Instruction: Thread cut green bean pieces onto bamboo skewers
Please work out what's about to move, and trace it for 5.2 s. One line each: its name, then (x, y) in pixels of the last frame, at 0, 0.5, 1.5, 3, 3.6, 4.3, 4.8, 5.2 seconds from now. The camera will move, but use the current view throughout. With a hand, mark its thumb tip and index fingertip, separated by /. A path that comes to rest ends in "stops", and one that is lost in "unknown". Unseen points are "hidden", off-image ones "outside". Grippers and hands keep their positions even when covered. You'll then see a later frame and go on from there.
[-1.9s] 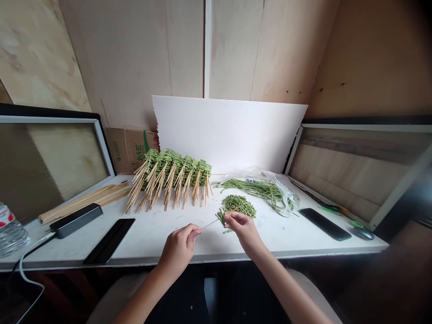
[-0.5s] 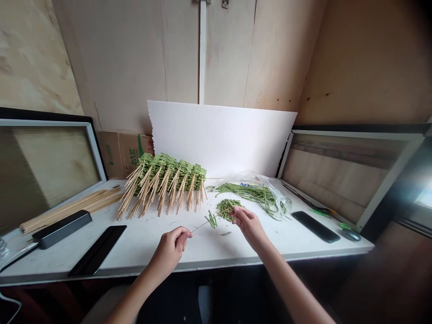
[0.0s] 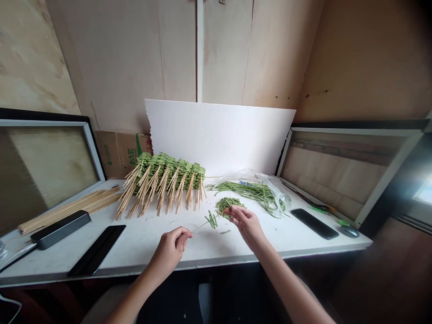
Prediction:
cut green bean piece: (228, 212) (228, 213) (217, 220) hidden hidden hidden hidden hidden
cut green bean piece: (225, 232) (225, 232) (225, 232) (231, 214) stops
right hand: (233, 207)/(229, 208) (231, 209)/(227, 209) (221, 217)/(217, 218) (233, 209)/(231, 214) (232, 209)/(228, 209) (231, 211)/(230, 211) (229, 212)/(227, 210) (232, 210)/(231, 211)

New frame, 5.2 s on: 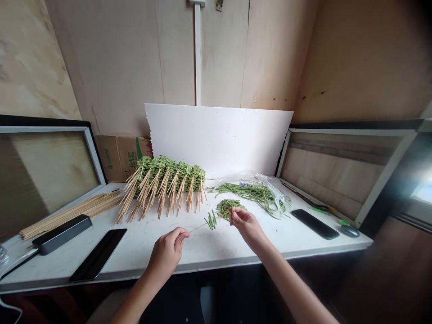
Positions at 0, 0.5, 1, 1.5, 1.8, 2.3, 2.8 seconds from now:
cut green bean piece: (231, 216) (237, 209) (236, 208) (230, 210) (230, 210) (227, 213) (219, 222)
right hand: (232, 212)/(231, 213) (241, 206)/(242, 207) (240, 208)/(240, 204) (236, 208)/(233, 207) (234, 208)/(232, 208) (231, 211)/(229, 211) (220, 220)/(219, 222)

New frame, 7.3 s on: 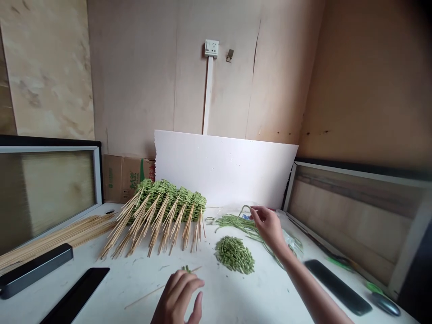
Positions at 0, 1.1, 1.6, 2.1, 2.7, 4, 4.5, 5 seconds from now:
long green bean: (244, 211) (196, 240) (185, 232) (185, 237) (193, 256) (172, 293) outside (194, 294)
left hand: (196, 290)/(205, 284) (166, 257)/(169, 260) (156, 252)/(159, 253) (161, 253)/(164, 258) (166, 262)/(172, 259) (196, 288)/(196, 291) (193, 288)/(195, 292) (190, 287)/(193, 293)

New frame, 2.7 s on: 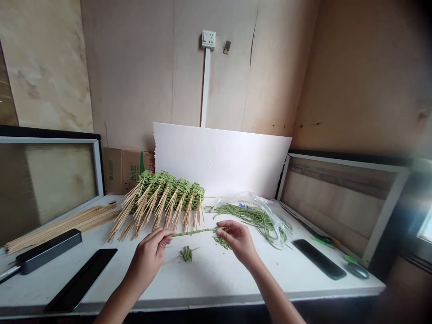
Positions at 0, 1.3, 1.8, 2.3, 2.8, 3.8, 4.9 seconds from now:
long green bean: (194, 232) (177, 261) (108, 319) (196, 260) (196, 260) (194, 275) (195, 266)
left hand: (170, 236)/(175, 235) (197, 256)/(197, 259) (194, 256)/(196, 259) (192, 256)/(194, 259) (192, 256)/(195, 260) (191, 263)/(192, 274) (184, 256)/(193, 266)
right hand: (217, 232)/(217, 227) (200, 260)/(201, 258) (201, 259)/(202, 258) (202, 264)/(201, 262) (201, 267)/(200, 264) (199, 283)/(197, 281) (203, 271)/(196, 268)

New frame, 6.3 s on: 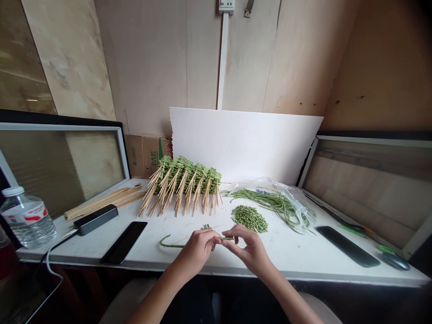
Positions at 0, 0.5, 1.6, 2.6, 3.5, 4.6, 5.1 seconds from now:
long green bean: (180, 246) (180, 237) (190, 224) (203, 238) (189, 236) (182, 229) (203, 241)
left hand: (217, 236)/(219, 249) (213, 239)/(219, 247) (201, 219)/(204, 225) (217, 237)/(221, 236) (212, 242)/(224, 249) (208, 230)/(220, 228) (218, 241)/(221, 227)
right hand: (225, 240)/(223, 239) (222, 241)/(220, 243) (240, 223)/(239, 228) (227, 235)/(225, 235) (230, 239)/(223, 246) (234, 230)/(235, 234) (226, 240)/(223, 234)

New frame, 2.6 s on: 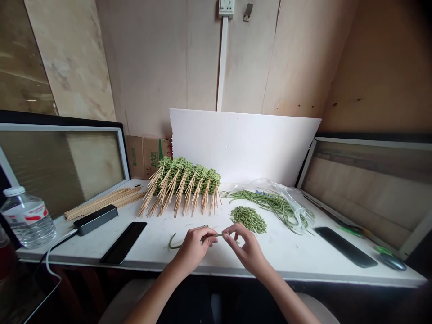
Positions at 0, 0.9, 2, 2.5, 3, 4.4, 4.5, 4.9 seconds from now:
long green bean: (203, 238) (189, 236) (182, 229) (203, 241) (188, 239) (209, 234) (211, 234) (214, 239)
left hand: (217, 237)/(220, 236) (211, 242)/(223, 249) (208, 230)/(219, 228) (217, 241)/(220, 228) (217, 240)/(223, 240) (209, 232)/(220, 231) (211, 232)/(219, 232) (218, 238)/(221, 231)
right hand: (226, 235)/(224, 236) (229, 239)/(222, 246) (233, 230)/(234, 234) (225, 240)/(222, 234) (223, 243)/(222, 239) (235, 230)/(233, 233) (236, 229)/(236, 237) (228, 235)/(223, 235)

